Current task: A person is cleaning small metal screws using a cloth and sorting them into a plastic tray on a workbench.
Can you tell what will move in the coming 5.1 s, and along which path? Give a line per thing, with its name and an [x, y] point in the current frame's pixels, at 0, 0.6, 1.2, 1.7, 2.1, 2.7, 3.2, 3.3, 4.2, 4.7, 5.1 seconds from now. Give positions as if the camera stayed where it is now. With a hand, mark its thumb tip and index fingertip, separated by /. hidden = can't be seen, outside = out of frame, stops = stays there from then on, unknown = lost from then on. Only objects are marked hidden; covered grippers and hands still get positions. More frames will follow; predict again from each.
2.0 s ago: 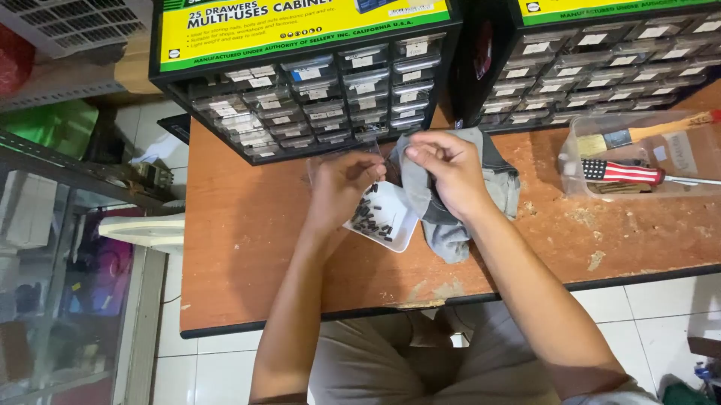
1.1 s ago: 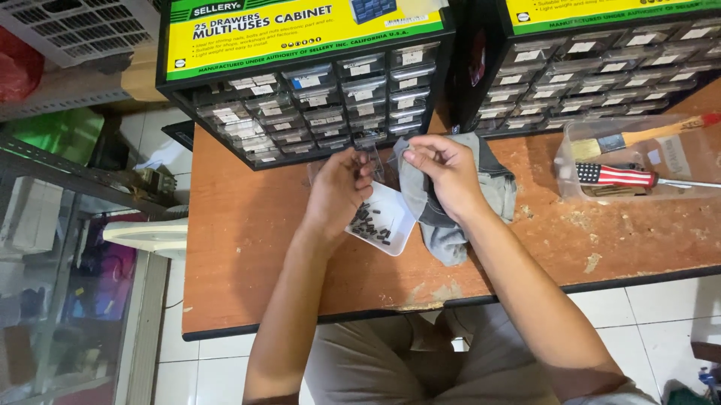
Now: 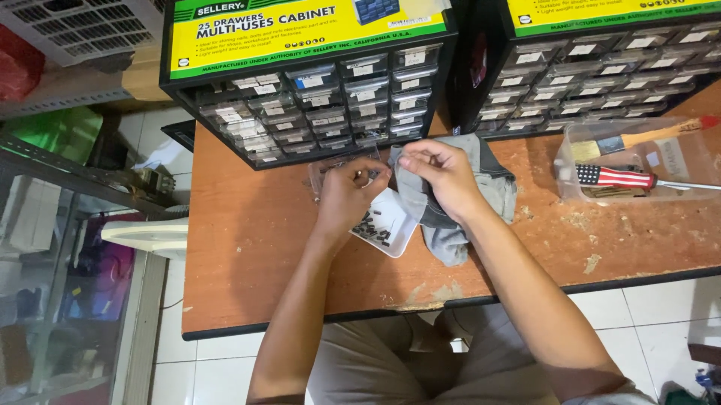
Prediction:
right hand: [398, 167]/[399, 150] [392, 168]/[394, 156] [401, 156]/[403, 152] [400, 155]/[403, 153] [396, 157]/[399, 155] [393, 160]/[397, 160] [393, 161]/[395, 161] [401, 153]/[403, 154] [389, 164]/[393, 162] [405, 157]/[407, 149] [387, 170]/[391, 162]

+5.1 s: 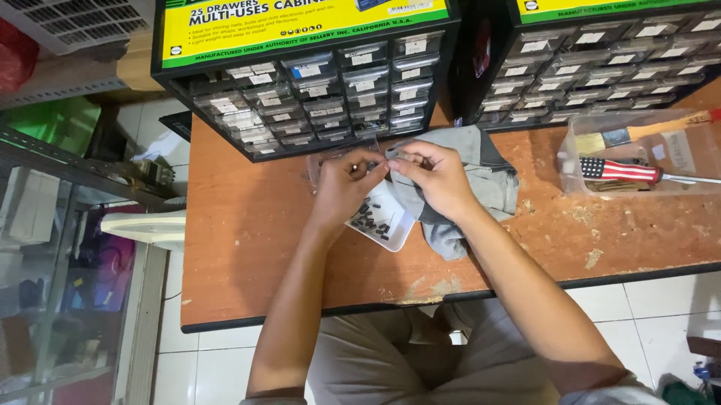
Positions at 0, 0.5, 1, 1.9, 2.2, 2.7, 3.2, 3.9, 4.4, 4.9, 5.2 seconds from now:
left hand: [386, 168]/[387, 162] [381, 158]/[381, 148] [390, 166]/[384, 159] [389, 173]/[390, 163] [388, 172]/[390, 163] [386, 160]/[385, 151] [398, 170]/[399, 178] [390, 168]/[390, 161] [388, 169]/[389, 160] [394, 166]/[393, 157] [393, 170]/[395, 164]
right hand: [387, 163]/[391, 154] [394, 162]/[391, 155] [398, 158]/[401, 146] [395, 164]/[393, 162] [400, 156]/[397, 153] [392, 164]/[387, 155] [397, 156]/[394, 146] [400, 159]/[399, 146] [393, 163]/[395, 148] [392, 159]/[390, 153] [392, 169]/[394, 163]

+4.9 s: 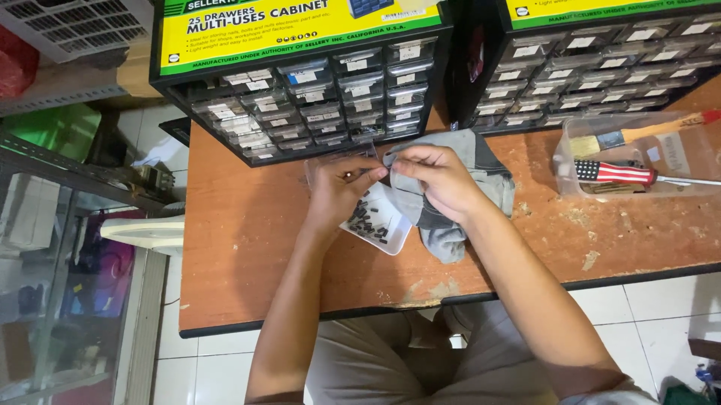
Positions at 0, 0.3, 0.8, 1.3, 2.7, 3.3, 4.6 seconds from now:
left hand: [390, 170]/[389, 161] [389, 174]/[391, 168] [379, 167]/[379, 162] [382, 171]/[383, 157] [332, 161]/[349, 152] [378, 182]/[383, 186] [385, 167]/[391, 164]
right hand: [387, 163]/[386, 157] [388, 173]/[390, 167] [386, 172]/[387, 160] [392, 171]/[392, 154] [422, 139]/[423, 133] [385, 172]/[382, 156] [391, 169]/[391, 149]

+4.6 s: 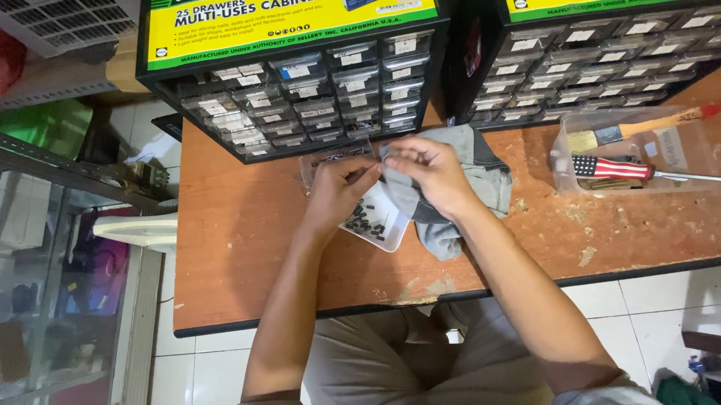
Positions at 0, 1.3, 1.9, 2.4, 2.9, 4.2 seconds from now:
left hand: [380, 163]/[386, 160] [378, 174]/[379, 176] [374, 171]/[379, 179] [376, 174]/[374, 182] [375, 173]/[375, 181] [378, 174]/[370, 188]

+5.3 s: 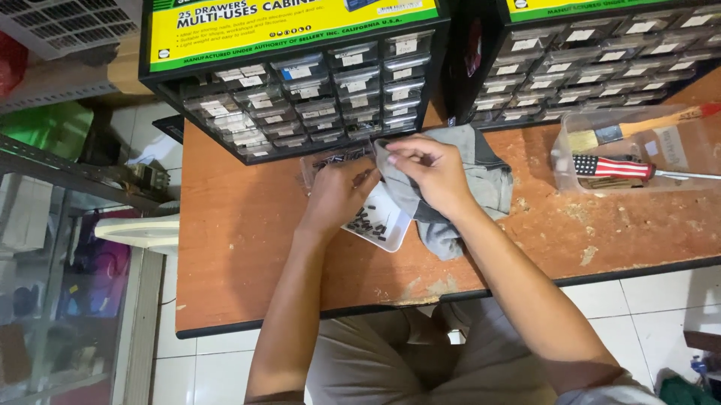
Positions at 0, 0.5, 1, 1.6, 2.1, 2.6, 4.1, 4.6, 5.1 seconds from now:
left hand: [381, 173]/[377, 175] [374, 174]/[375, 179] [380, 172]/[377, 176] [370, 161]/[370, 157] [379, 161]/[379, 158] [378, 165]/[378, 156] [344, 161]/[353, 141] [358, 150]/[356, 135] [359, 148]/[362, 128]
right hand: [389, 161]/[387, 146] [386, 164]/[384, 147] [389, 158]/[389, 142] [381, 171]/[381, 157] [382, 170]/[384, 154] [388, 166]/[391, 151] [396, 151]/[401, 141] [384, 158]/[390, 144] [385, 160]/[390, 142]

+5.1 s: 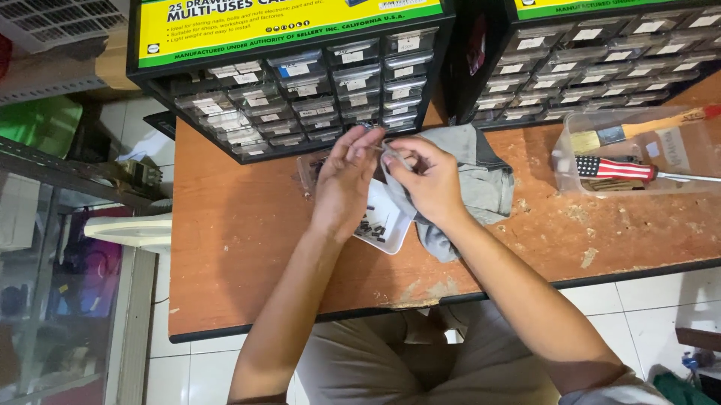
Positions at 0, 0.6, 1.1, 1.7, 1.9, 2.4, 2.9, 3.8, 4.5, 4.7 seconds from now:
left hand: [361, 148]/[363, 127] [387, 159]/[385, 149] [380, 156]/[379, 148] [379, 158]/[383, 154] stops
right hand: [387, 160]/[392, 142] [388, 170]/[385, 153] [396, 151]/[399, 135] [399, 148]/[399, 132] [393, 157]/[396, 140] [390, 159]/[391, 147] [389, 155]/[385, 155] [394, 151]/[390, 151] [392, 152]/[389, 136] [391, 159]/[402, 137]

